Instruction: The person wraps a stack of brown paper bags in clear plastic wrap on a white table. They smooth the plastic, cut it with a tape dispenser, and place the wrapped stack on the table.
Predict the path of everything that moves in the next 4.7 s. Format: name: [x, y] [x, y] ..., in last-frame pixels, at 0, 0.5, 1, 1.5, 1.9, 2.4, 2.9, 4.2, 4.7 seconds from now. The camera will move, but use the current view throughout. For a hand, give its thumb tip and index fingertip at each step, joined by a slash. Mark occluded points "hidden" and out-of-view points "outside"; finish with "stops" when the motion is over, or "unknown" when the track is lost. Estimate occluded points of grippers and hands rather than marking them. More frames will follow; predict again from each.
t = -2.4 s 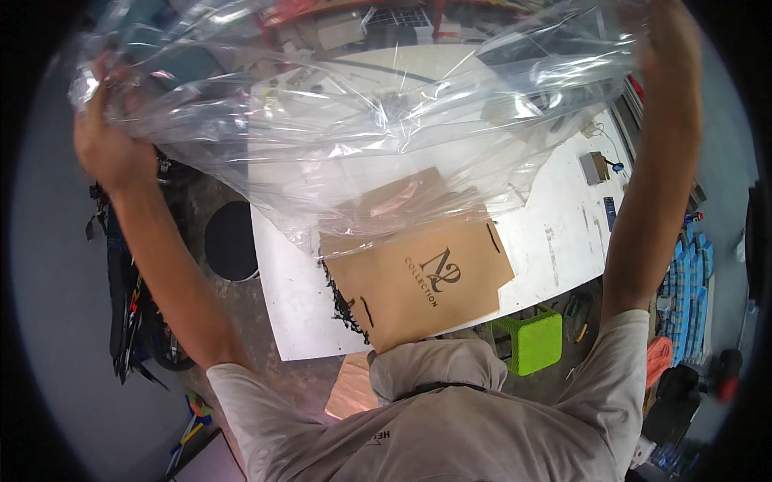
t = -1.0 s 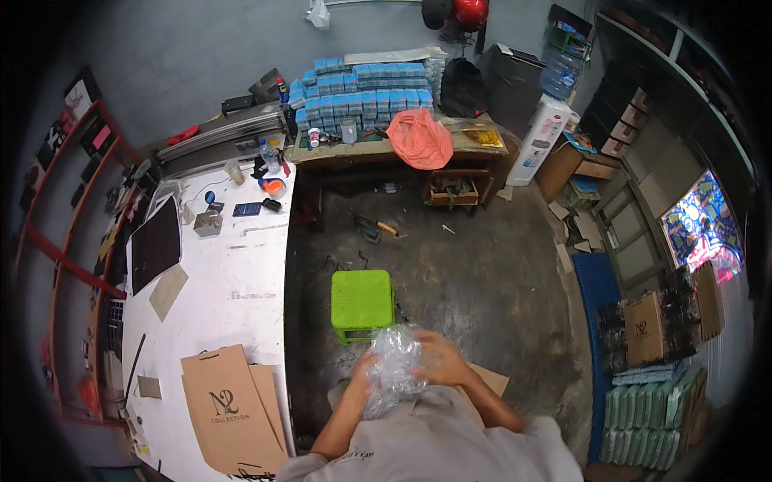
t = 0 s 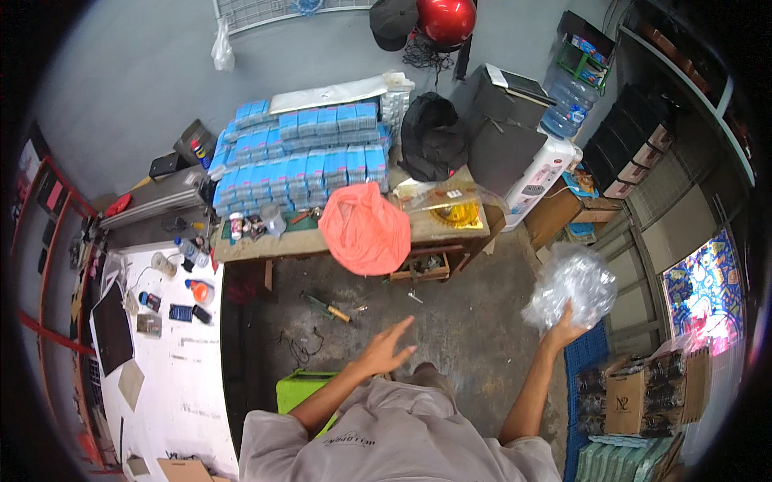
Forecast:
crumpled clear plastic bag: [572, 287] [546, 37] [481, 37] stops
long white pack of plastic bags: [329, 94] [329, 94] [338, 96] [328, 96] [326, 116] [327, 114] [340, 97] [422, 319] [457, 370]
left hand: [414, 352]/[410, 319] [352, 315]/[339, 314] [377, 357]/[372, 362] [339, 197]/[337, 203] [345, 126]/[348, 136] [346, 120]/[349, 127] [346, 105]/[343, 95] [432, 329]/[423, 325] [476, 377]/[467, 381]
right hand: [570, 301]/[587, 303] [527, 60]/[561, 60] [392, 81]/[398, 86] [362, 75]/[360, 80] [384, 123]/[369, 123] [381, 123]/[373, 117] [382, 82]/[374, 81] [428, 279]/[422, 301] [474, 366]/[469, 373]

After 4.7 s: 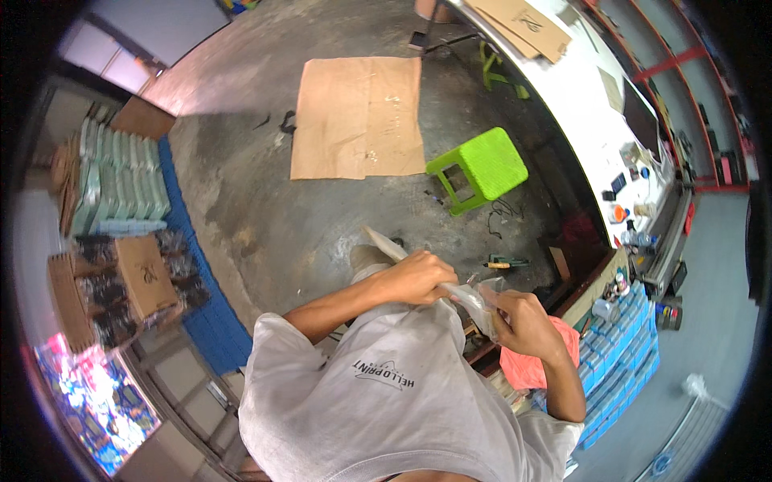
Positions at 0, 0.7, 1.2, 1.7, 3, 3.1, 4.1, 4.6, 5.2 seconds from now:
long white pack of plastic bags: [451, 289] [464, 314] [508, 332] [499, 330] [473, 316] [473, 310] [467, 277] [586, 304] [620, 377]
flat clear plastic bag: hidden hidden hidden hidden [511, 344] [515, 342] [591, 328] [579, 289] [605, 247]
left hand: [444, 295]/[452, 287] [455, 323]/[455, 311] [484, 345]/[484, 332] [472, 349]/[478, 334] [454, 296]/[463, 291] [454, 295]/[463, 290] [414, 251]/[424, 247] [548, 306]/[553, 296] [611, 229]/[622, 214]
right hand: [493, 316]/[487, 304] [501, 330]/[497, 325] [530, 341]/[526, 337] [513, 342]/[499, 334] [541, 348]/[538, 342] [542, 352]/[539, 345] [652, 377]/[652, 367] [610, 359]/[611, 330] [615, 436]/[616, 434]

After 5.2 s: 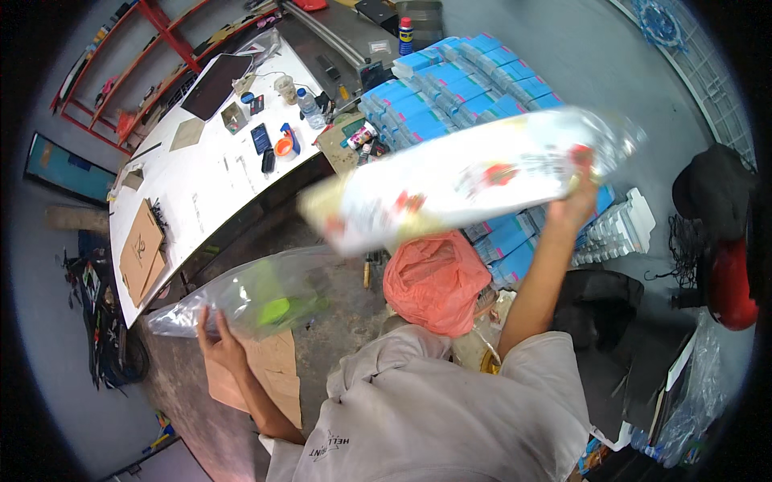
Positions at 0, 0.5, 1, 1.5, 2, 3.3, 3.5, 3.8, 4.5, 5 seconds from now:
long white pack of plastic bags: [464, 178] [541, 130] [535, 128] stops
flat clear plastic bag: [247, 299] [224, 330] [182, 342] [201, 408] [214, 397] [244, 474] outside [232, 442] [208, 456] [215, 452]
left hand: [220, 315]/[201, 306] [165, 316]/[143, 314] [122, 376]/[111, 370] [189, 465]/[191, 467] [284, 450]/[272, 445] outside outside [246, 448]/[241, 446] [213, 463]/[214, 461] [216, 458]/[221, 459]
right hand: [587, 161]/[585, 152] [580, 189]/[588, 188] [305, 223]/[315, 241] [175, 302]/[169, 300] [174, 351]/[164, 348] [227, 380]/[227, 377] [220, 410]/[220, 410] [229, 450]/[225, 449] [204, 456]/[206, 455] [214, 451]/[210, 445]

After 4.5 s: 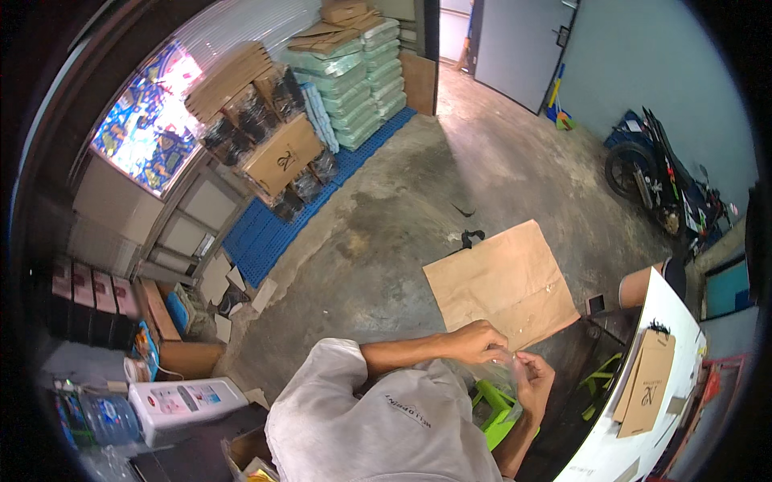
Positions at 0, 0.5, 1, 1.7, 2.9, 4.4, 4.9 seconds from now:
flat clear plastic bag: [509, 371] [497, 381] [494, 402] [523, 393] [475, 304] [577, 388] [588, 398]
left hand: [499, 364]/[500, 357] [496, 370]/[489, 366] [457, 380]/[466, 368] [502, 391]/[497, 379] [425, 252]/[427, 241] [544, 339]/[552, 335] [595, 409]/[595, 408]
right hand: [516, 361]/[515, 358] [499, 386]/[507, 391] [514, 384]/[524, 394] [560, 377]/[560, 368] [548, 353]/[548, 356] [554, 447]/[568, 445] [561, 405]/[574, 403]

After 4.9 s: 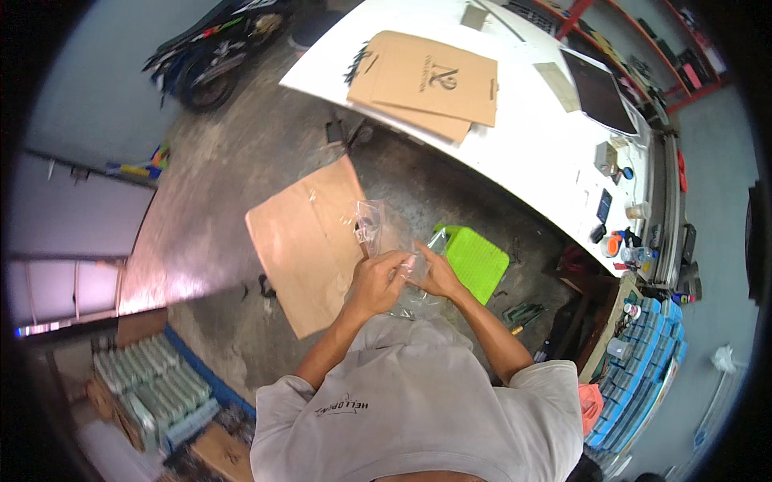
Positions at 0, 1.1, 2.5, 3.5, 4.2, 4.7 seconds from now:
flat clear plastic bag: [398, 255] [558, 128] [539, 130] stops
stack of brown paper bags: [426, 82] [426, 82] [426, 74] [414, 51] [422, 64] [419, 76]
left hand: [408, 266]/[410, 257] [381, 125]/[382, 146] [389, 95]/[395, 102] [357, 29]/[372, 39] [338, 40]/[359, 46] [347, 53]/[358, 57]
right hand: [408, 280]/[413, 249] [549, 154]/[549, 145] [445, 55]/[449, 58] [423, 65]/[444, 45] [516, 88]/[491, 87] [513, 111]/[490, 102]

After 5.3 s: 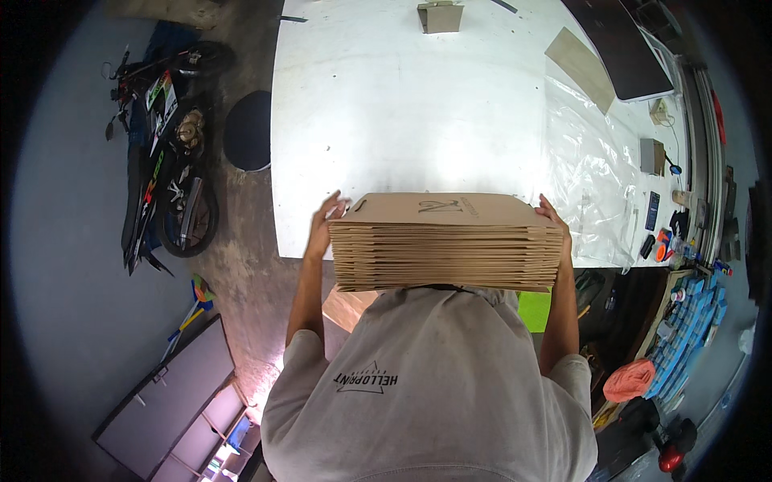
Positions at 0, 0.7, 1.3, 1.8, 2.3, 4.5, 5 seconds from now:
flat clear plastic bag: [589, 175] [589, 175] [589, 175] [589, 175] [589, 175] [579, 189] [585, 224]
stack of brown paper bags: [444, 239] [464, 241] [468, 241] [473, 255] [500, 258] [451, 190] [451, 190]
left hand: [339, 203]/[344, 196] [412, 289]/[430, 228] [423, 266]/[425, 215] [425, 268]/[431, 237] [430, 243]/[418, 228] [369, 210]/[357, 194] [556, 319]/[568, 266]
right hand: [548, 215]/[535, 205] [540, 217]/[526, 222] [546, 210]/[519, 213] [540, 219]/[514, 218] [547, 264]/[529, 255] [604, 264]/[613, 253] [609, 291]/[613, 300]

